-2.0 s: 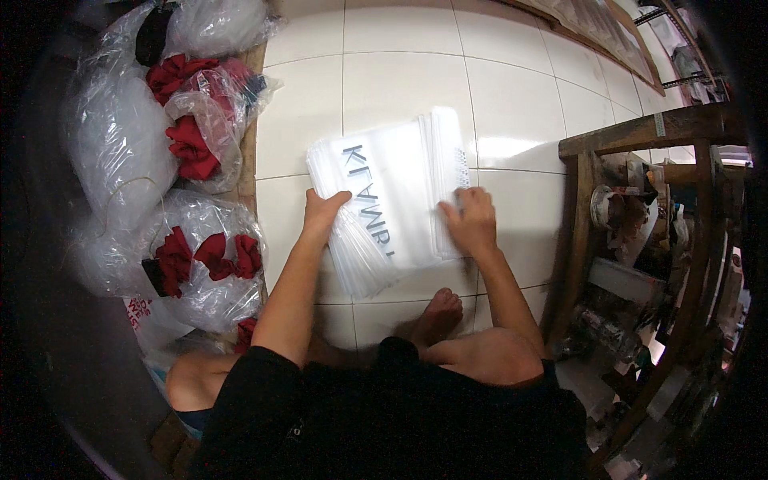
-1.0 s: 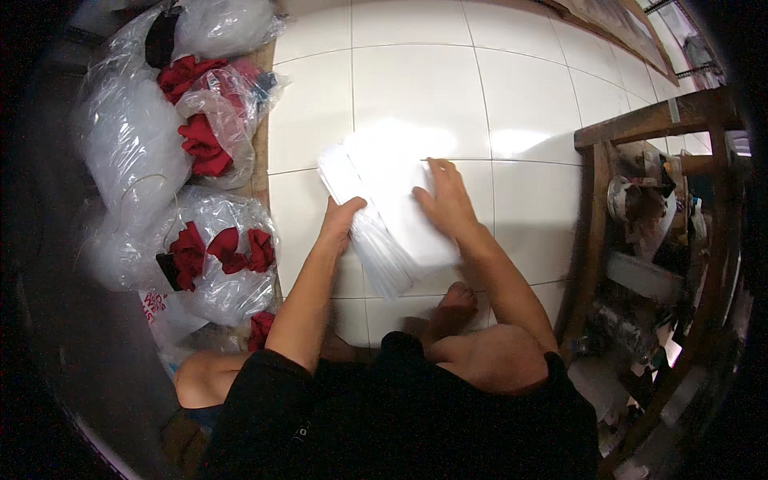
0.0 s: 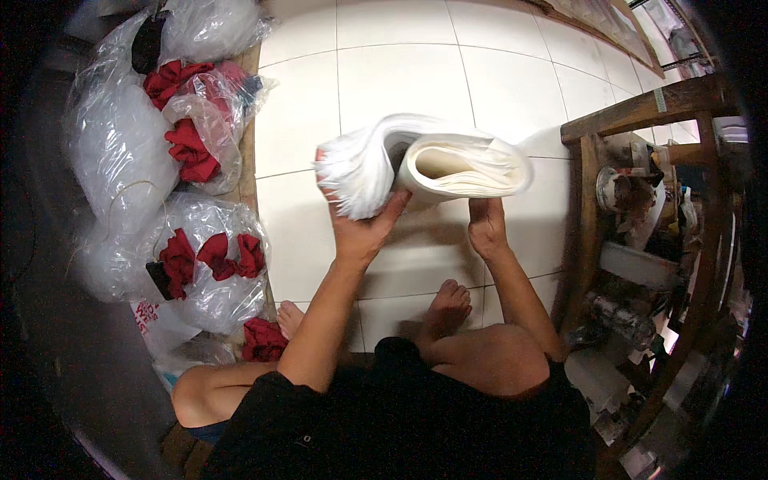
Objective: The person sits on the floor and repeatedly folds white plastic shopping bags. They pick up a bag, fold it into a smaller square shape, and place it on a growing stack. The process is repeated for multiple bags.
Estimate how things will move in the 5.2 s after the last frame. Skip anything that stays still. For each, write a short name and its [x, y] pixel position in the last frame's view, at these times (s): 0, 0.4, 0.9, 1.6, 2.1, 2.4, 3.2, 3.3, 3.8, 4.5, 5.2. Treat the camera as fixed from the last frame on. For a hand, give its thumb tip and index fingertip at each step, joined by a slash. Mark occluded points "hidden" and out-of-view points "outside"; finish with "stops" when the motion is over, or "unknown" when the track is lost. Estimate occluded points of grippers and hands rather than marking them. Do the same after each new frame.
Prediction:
stack of white printed plastic bags: [414, 162] [384, 159] [380, 164] [367, 168] [406, 159] [392, 182] [472, 155] [490, 154] [415, 154] [440, 147] [437, 135]
left hand: [398, 200]/[344, 162] [400, 210]/[353, 170] [409, 208]/[366, 162] [413, 200]/[365, 150] [420, 200]/[356, 151] [419, 197]/[378, 154] [425, 190]/[395, 145] [428, 193]/[396, 147] [426, 190]/[367, 149] [428, 191]/[365, 142] [434, 185]/[370, 139]
right hand: [460, 193]/[466, 165] [401, 193]/[421, 49] [351, 192]/[377, 31] [323, 209]/[327, 87] [376, 153]/[411, 29] [344, 171]/[358, 59] [285, 206]/[282, 98] [291, 204]/[286, 97] [384, 121]/[423, 25] [437, 102]/[483, 5] [383, 51]/outside

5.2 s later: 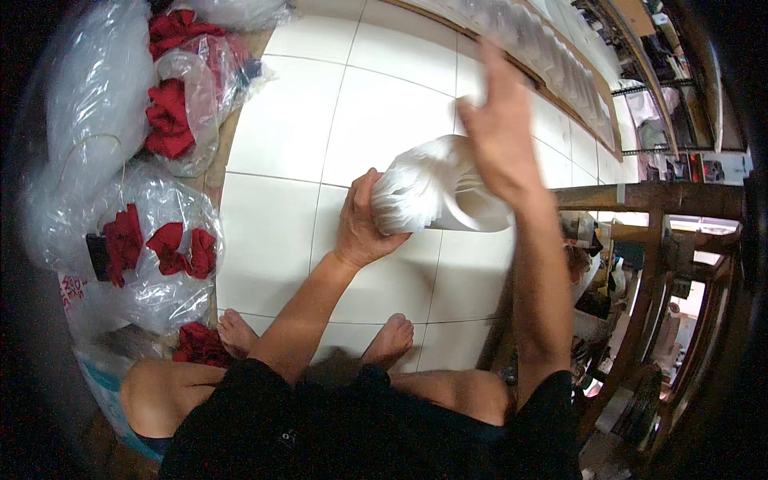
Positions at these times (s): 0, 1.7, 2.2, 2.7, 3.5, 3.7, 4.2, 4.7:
stack of white printed plastic bags: [432, 184] [409, 191] [438, 190] [444, 191] [427, 204] [443, 192] [438, 199] [417, 173]
left hand: [412, 227]/[372, 170] [408, 218]/[369, 171] [415, 231]/[366, 174] [423, 230]/[376, 180] [414, 221]/[390, 175] [400, 223]/[380, 176] [393, 223]/[385, 193] [384, 200]/[370, 180]
right hand: [443, 104]/[492, 42] [378, 137]/[425, 50] [503, 136]/[553, 68] [521, 109]/[555, 57] [415, 141]/[454, 63] [581, 230]/[595, 195] [391, 243]/[445, 223] [429, 222]/[438, 213]

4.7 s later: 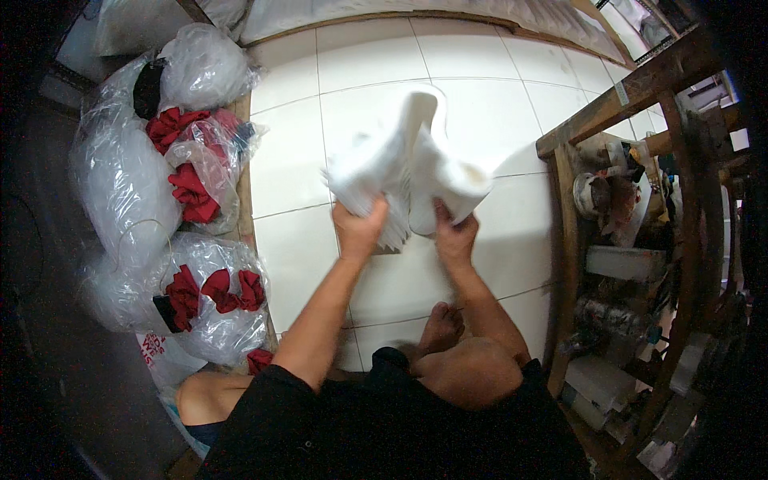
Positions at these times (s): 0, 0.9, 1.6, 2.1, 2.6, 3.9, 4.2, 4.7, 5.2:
stack of white printed plastic bags: [406, 162] [397, 216] [407, 216] [405, 215] [402, 219] [405, 220] [406, 221] [399, 221] [407, 226]
left hand: [380, 197]/[364, 184] [327, 195]/[321, 192] [327, 189]/[317, 179] [335, 194]/[311, 177] [326, 195]/[309, 176] [335, 197]/[309, 183] [338, 190]/[307, 173] [438, 265]/[428, 231] [377, 243]/[354, 218]
right hand: [434, 203]/[446, 192] [398, 240]/[395, 238] [489, 217]/[502, 209] [480, 225]/[493, 214] [477, 226]/[506, 204] [451, 250]/[472, 221] [440, 260]/[462, 230] [443, 262]/[459, 231] [456, 215]/[472, 183]

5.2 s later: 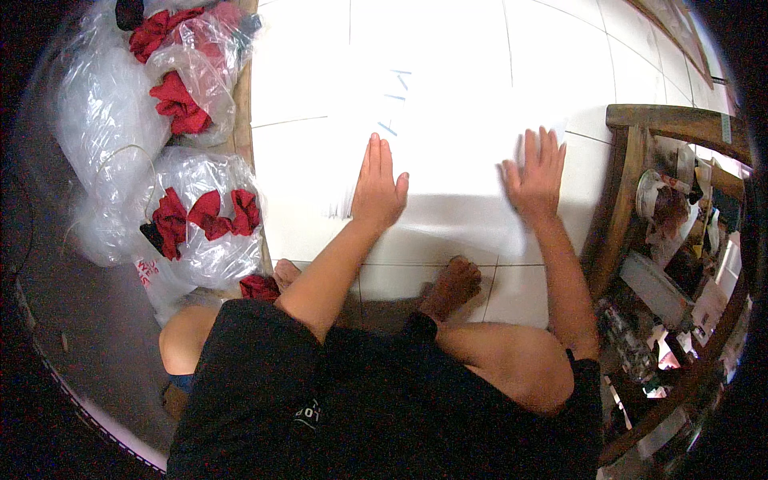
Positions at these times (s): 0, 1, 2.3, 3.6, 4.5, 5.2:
stack of white printed plastic bags: [444, 162] [446, 154] [443, 158] [439, 157] [402, 159] [378, 168]
left hand: [403, 175]/[380, 141] [424, 113]/[399, 74] [372, 103]/[337, 80] [354, 111]/[353, 102] [345, 134]/[350, 123] [350, 131]/[346, 126]
right hand: [504, 163]/[532, 132] [502, 146]/[526, 111] [527, 179]/[531, 175] [523, 186]/[530, 179] [475, 175]/[490, 142] [409, 166]/[427, 142]

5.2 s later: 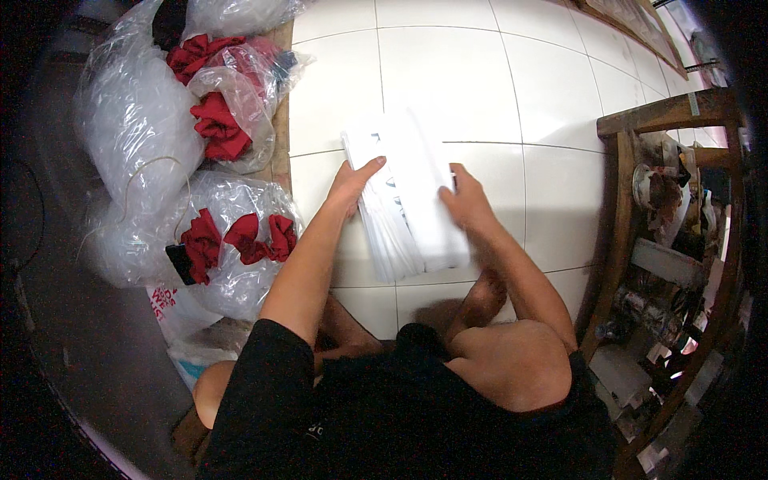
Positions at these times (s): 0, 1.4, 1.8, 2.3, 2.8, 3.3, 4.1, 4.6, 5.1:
stack of white printed plastic bags: [408, 194] [411, 168] [418, 174] [425, 180] [428, 182] [467, 174] [439, 168] [452, 172] [468, 175]
left hand: [382, 160]/[374, 158] [450, 203]/[404, 153] [456, 205]/[407, 150] [436, 200]/[391, 158] [433, 196]/[398, 156] [445, 194]/[427, 160] [394, 137]/[383, 133] [392, 139]/[385, 138] [401, 130]/[376, 125]
right hand: [437, 189]/[450, 168] [405, 234]/[406, 88] [395, 212]/[398, 91] [384, 189]/[407, 18] [417, 147]/outside [487, 230]/[531, 188] [492, 163]/[506, 156] [497, 202]/[497, 197] [546, 193]/[556, 194]

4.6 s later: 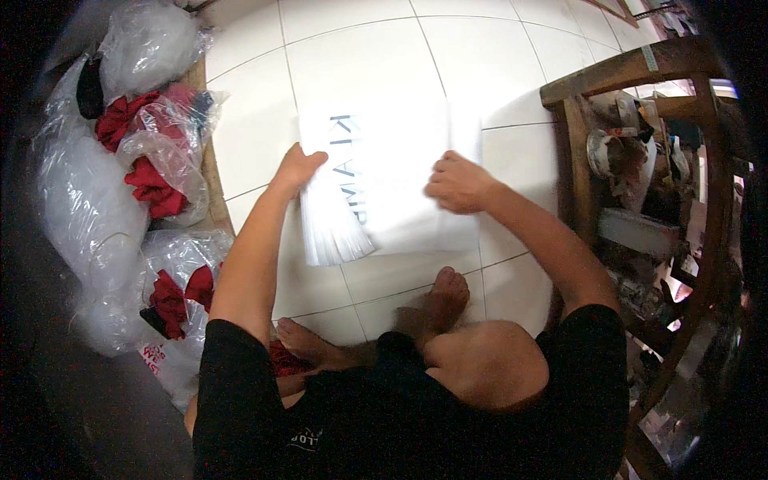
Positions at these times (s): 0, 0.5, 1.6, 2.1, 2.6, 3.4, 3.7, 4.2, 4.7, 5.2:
stack of white printed plastic bags: [390, 178] [407, 177] [417, 179] [404, 172] [397, 169] [402, 175] [403, 173] [402, 172] [404, 173] [398, 171]
left hand: [322, 156]/[317, 155] [328, 147]/[305, 145] [342, 157]/[311, 120] [307, 150]/[284, 124] [319, 148]/[279, 125] [321, 156]/[289, 130] [323, 156]/[288, 130] [478, 207]/[471, 176] [377, 193]/[347, 167] [472, 143]/[452, 109]
right hand: [443, 199]/[442, 193] [496, 178]/[508, 176] [498, 183]/[517, 173] [483, 165]/[490, 168] [492, 164]/[497, 157] [500, 175]/[509, 158] [465, 197]/[483, 166] [453, 208]/[471, 173] [459, 200]/[474, 164] [453, 149]/[456, 115]

